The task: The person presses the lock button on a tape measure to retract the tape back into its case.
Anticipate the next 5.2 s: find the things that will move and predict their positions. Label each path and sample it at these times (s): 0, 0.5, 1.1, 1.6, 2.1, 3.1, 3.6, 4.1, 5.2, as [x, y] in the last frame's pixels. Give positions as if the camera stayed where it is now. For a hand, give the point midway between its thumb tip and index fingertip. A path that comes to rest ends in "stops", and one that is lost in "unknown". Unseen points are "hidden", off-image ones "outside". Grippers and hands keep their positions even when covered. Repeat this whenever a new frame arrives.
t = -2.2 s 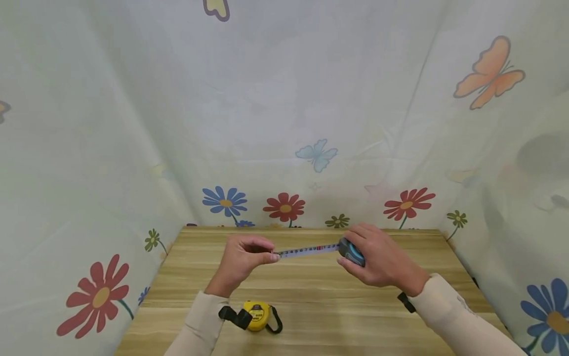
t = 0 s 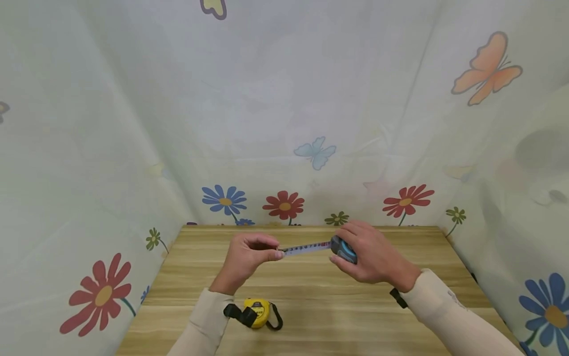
blue and gray tape measure: [343, 249] [338, 251] [334, 251] [334, 251] [331, 253] [329, 259] [327, 261] [326, 273] [320, 291]
left hand: [278, 247] [282, 247] [285, 247] [286, 247] [288, 246] [296, 245] [308, 246] [317, 259] [317, 280]
right hand: [324, 248] [321, 250] [317, 251] [315, 250] [313, 252] [313, 256] [311, 259] [312, 271] [311, 290]

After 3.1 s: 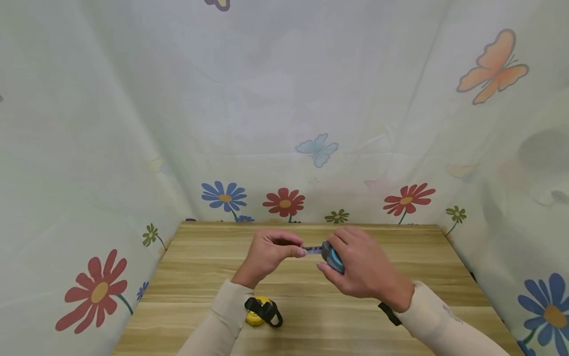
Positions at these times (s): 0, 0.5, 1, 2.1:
blue and gray tape measure: [333, 257] [331, 260] [329, 272] [321, 289]
left hand: [299, 243] [311, 244] [320, 257] [319, 278]
right hand: [316, 254] [314, 258] [314, 270] [312, 288]

